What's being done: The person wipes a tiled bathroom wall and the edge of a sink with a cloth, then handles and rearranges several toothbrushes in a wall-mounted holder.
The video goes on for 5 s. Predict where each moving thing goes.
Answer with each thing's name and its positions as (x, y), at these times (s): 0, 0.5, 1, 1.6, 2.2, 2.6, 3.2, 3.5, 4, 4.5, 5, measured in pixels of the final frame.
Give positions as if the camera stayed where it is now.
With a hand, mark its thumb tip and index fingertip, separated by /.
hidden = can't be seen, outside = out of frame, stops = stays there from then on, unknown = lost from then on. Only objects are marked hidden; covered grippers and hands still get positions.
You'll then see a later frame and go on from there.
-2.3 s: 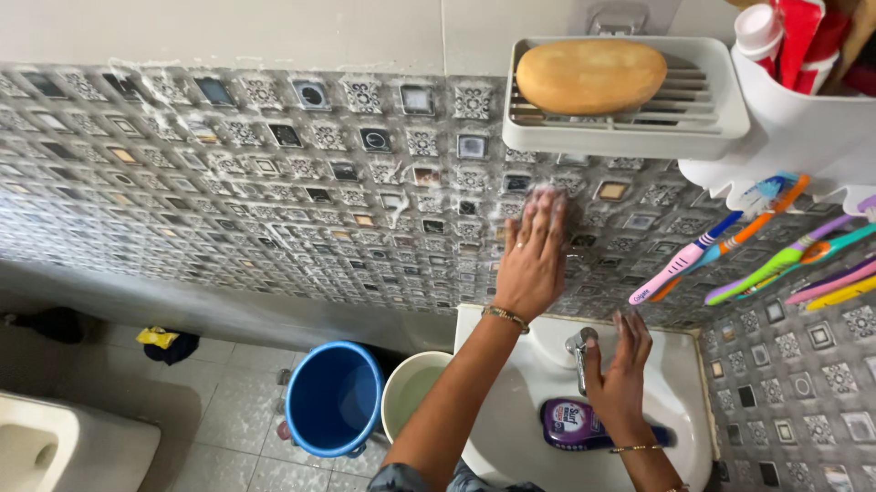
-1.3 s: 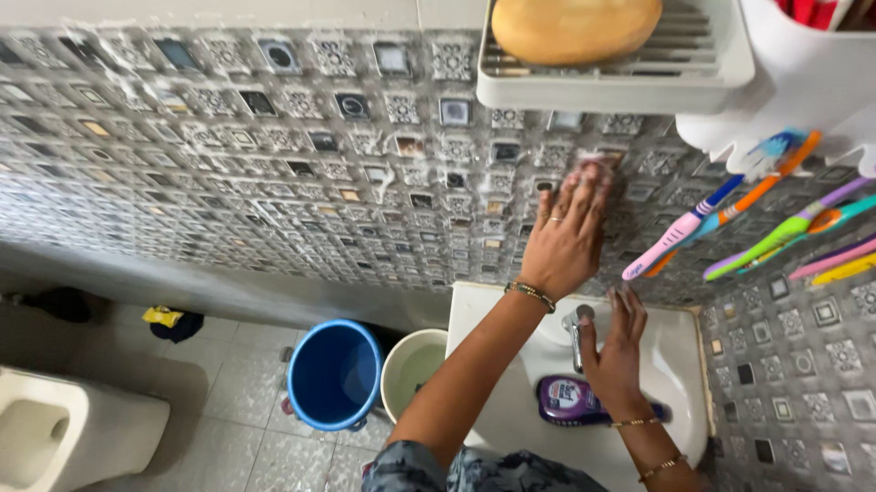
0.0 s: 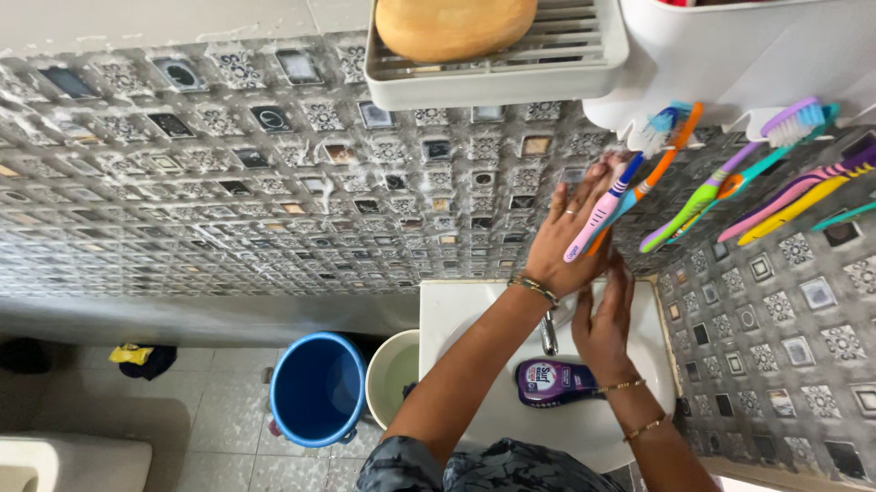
small soapy pinkish scrub cloth: (602, 169) (610, 184) (638, 204) (686, 183) (773, 163) (786, 161) hidden hidden hidden (635, 276) hidden
left hand: (608, 234)/(619, 177) (580, 250)/(585, 185) (531, 224)/(553, 186) (523, 227)/(557, 190) (524, 228)/(554, 188) (523, 229)/(553, 188) (525, 231)/(550, 190) (522, 230)/(550, 189) (529, 232)/(553, 190) (512, 241)/(525, 198) (513, 248)/(525, 201)
right hand: (583, 288)/(611, 254) (562, 233)/(590, 190) (565, 243)/(623, 192) (616, 210)/(679, 181) (665, 199)/(740, 165) (684, 194)/(763, 172) (639, 235)/(706, 214) (685, 181)/(772, 155) (695, 170)/(779, 153) (615, 263)/(631, 263) (655, 241)/(646, 228)

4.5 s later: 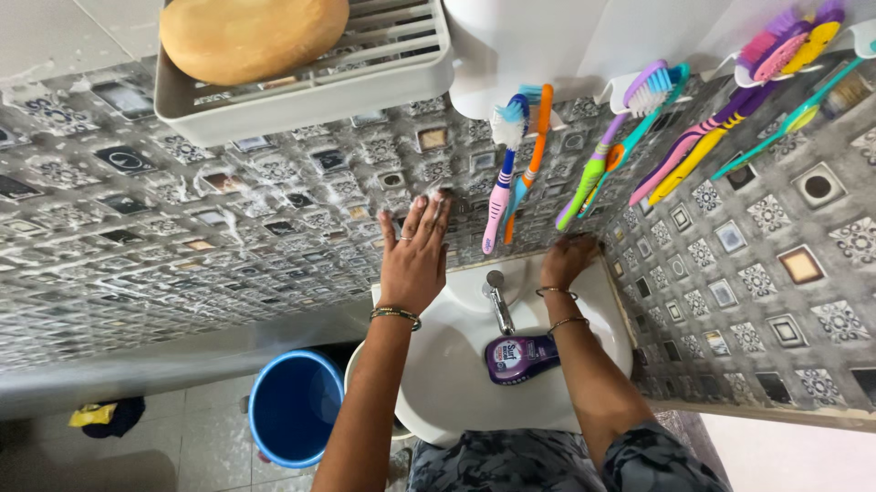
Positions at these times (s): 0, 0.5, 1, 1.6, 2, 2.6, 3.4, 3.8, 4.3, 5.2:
small soapy pinkish scrub cloth: (586, 246) hidden hidden (588, 250) (553, 255) (527, 260) (571, 250) (581, 235) (600, 213) (596, 205)
left hand: (442, 244)/(443, 198) (445, 251)/(444, 202) (456, 250)/(447, 202) (453, 258)/(450, 206) (453, 269)/(438, 221) (465, 325)/(467, 286) stops
right hand: (564, 237)/(580, 233) (598, 207)/(588, 196) (611, 170)/(630, 151) (565, 240)/(604, 225) (545, 255)/(554, 243) (531, 258)/(537, 250) (552, 254)/(566, 246) (557, 247)/(576, 221) (568, 231)/(589, 198) (564, 231)/(592, 184)

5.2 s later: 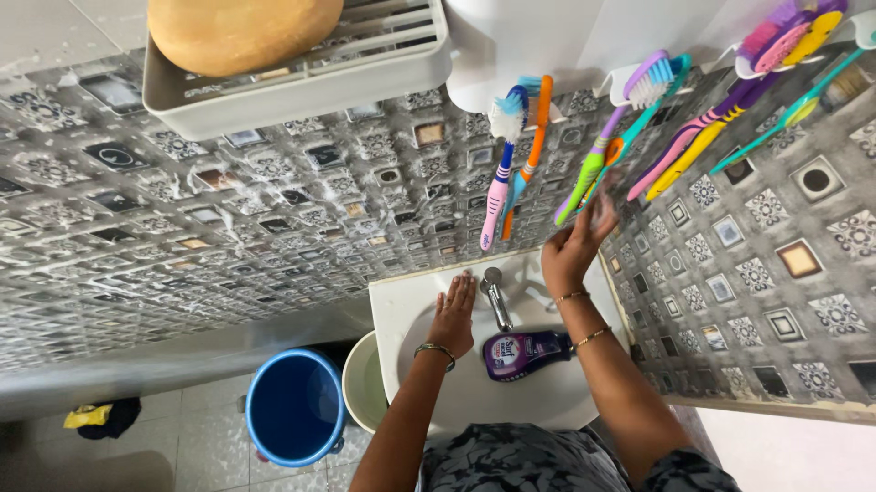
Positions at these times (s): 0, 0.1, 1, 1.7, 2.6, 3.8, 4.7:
small soapy pinkish scrub cloth: (604, 202) (612, 198) (642, 95) (612, 105) hidden (538, 223) (497, 174)
left hand: (464, 321)/(471, 279) (466, 320)/(472, 278) (491, 310)/(493, 266) (480, 315)/(481, 274) (470, 324)/(471, 282) (468, 280)/(478, 257) (415, 270)/(391, 232)
right hand: (570, 228)/(599, 181) (575, 228)/(608, 180) (588, 166)/(640, 106) (581, 161)/(603, 114) (566, 185)/(584, 147) (518, 257)/(525, 231) (492, 210)/(488, 180)

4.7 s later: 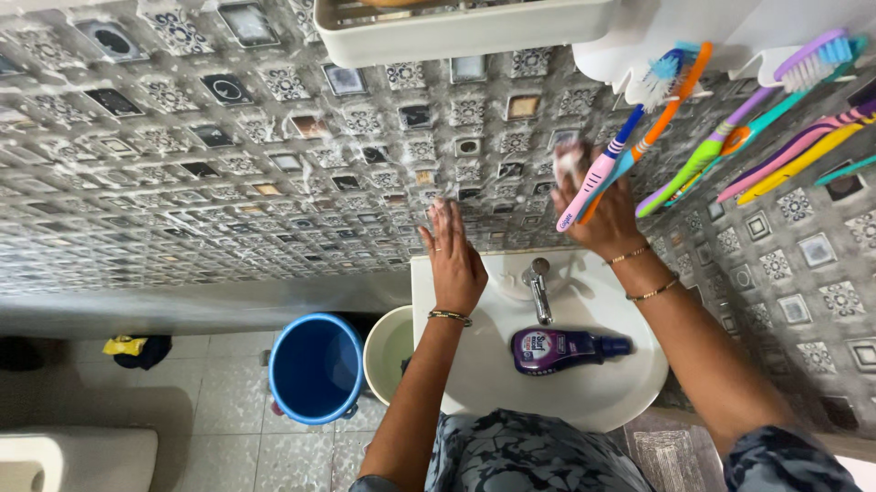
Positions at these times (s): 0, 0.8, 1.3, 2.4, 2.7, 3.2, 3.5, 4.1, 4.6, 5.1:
small soapy pinkish scrub cloth: (568, 159) (548, 144) (477, 221) (450, 156) (423, 246) (395, 245) (458, 245) (434, 249) (487, 253) (467, 250)
left hand: (467, 247)/(451, 205) (449, 240)/(411, 198) (407, 244)/(362, 209) (333, 288)/(305, 266) (346, 293)/(320, 270) (351, 282)/(328, 263) (335, 298)/(310, 284) (342, 295)/(311, 278) (427, 314)/(412, 272) (441, 321)/(432, 277)
right hand: (555, 196)/(557, 164) (541, 179)/(543, 144) (503, 229)/(473, 217) (416, 193)/(439, 157) (436, 268)/(418, 244) (417, 265)/(387, 245) (464, 273)/(448, 245) (458, 270)/(428, 252) (476, 265)/(481, 251) (454, 241)/(473, 237)

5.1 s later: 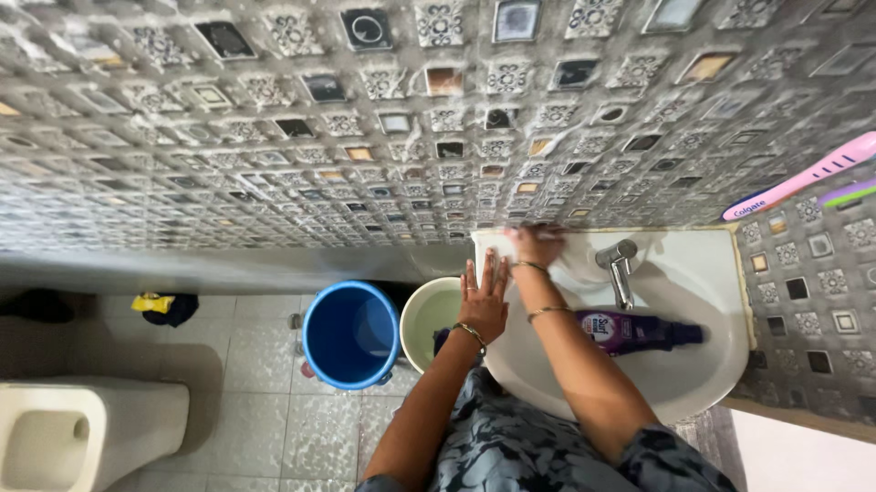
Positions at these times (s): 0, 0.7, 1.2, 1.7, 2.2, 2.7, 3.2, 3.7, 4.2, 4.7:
small soapy pinkish scrub cloth: (531, 235) (583, 235) (593, 203) (564, 216) (573, 221) (583, 233) (612, 226) (641, 212) (687, 238) outside
left hand: (506, 306)/(502, 259) (504, 308)/(499, 259) (499, 309)/(496, 260) (502, 311)/(498, 262) (501, 312)/(498, 264) (498, 314)/(498, 265) (496, 308)/(496, 263) (492, 309)/(495, 266) (650, 290)/(662, 261) outside
right hand: (518, 224)/(538, 221) (565, 228)/(581, 220) (553, 235)/(598, 205) (529, 247)/(563, 212) (533, 249)/(578, 213) (569, 226)/(601, 224) (561, 222)/(608, 213) (648, 196)/(652, 201) (698, 232)/(693, 225) outside

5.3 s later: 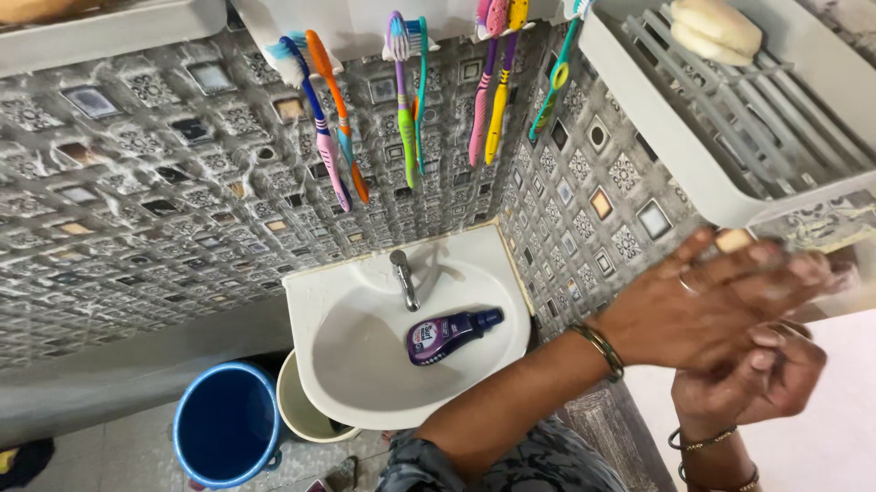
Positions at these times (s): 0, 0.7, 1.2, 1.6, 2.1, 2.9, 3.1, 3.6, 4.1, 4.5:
small soapy pinkish scrub cloth: (814, 273) hidden hidden hidden hidden hidden hidden hidden (770, 243) (709, 265)
left hand: (785, 333)/(829, 285) (717, 270)/(734, 209) (683, 127)/(671, 62) (606, 89)/(592, 45) (577, 82)/(571, 51) (587, 88)/(574, 48) (593, 86)/(580, 49) (665, 180)/(653, 113) (729, 311)/(763, 256) (687, 321)/(710, 276)
right hand: (766, 355)/(750, 336) (695, 323)/(689, 300) (641, 302)/(633, 297) (642, 297)/(629, 296) (650, 298)/(635, 293) (654, 301)/(637, 292) (651, 299)/(636, 287) (653, 303)/(637, 295) (735, 389)/(702, 358) (722, 351)/(704, 330)

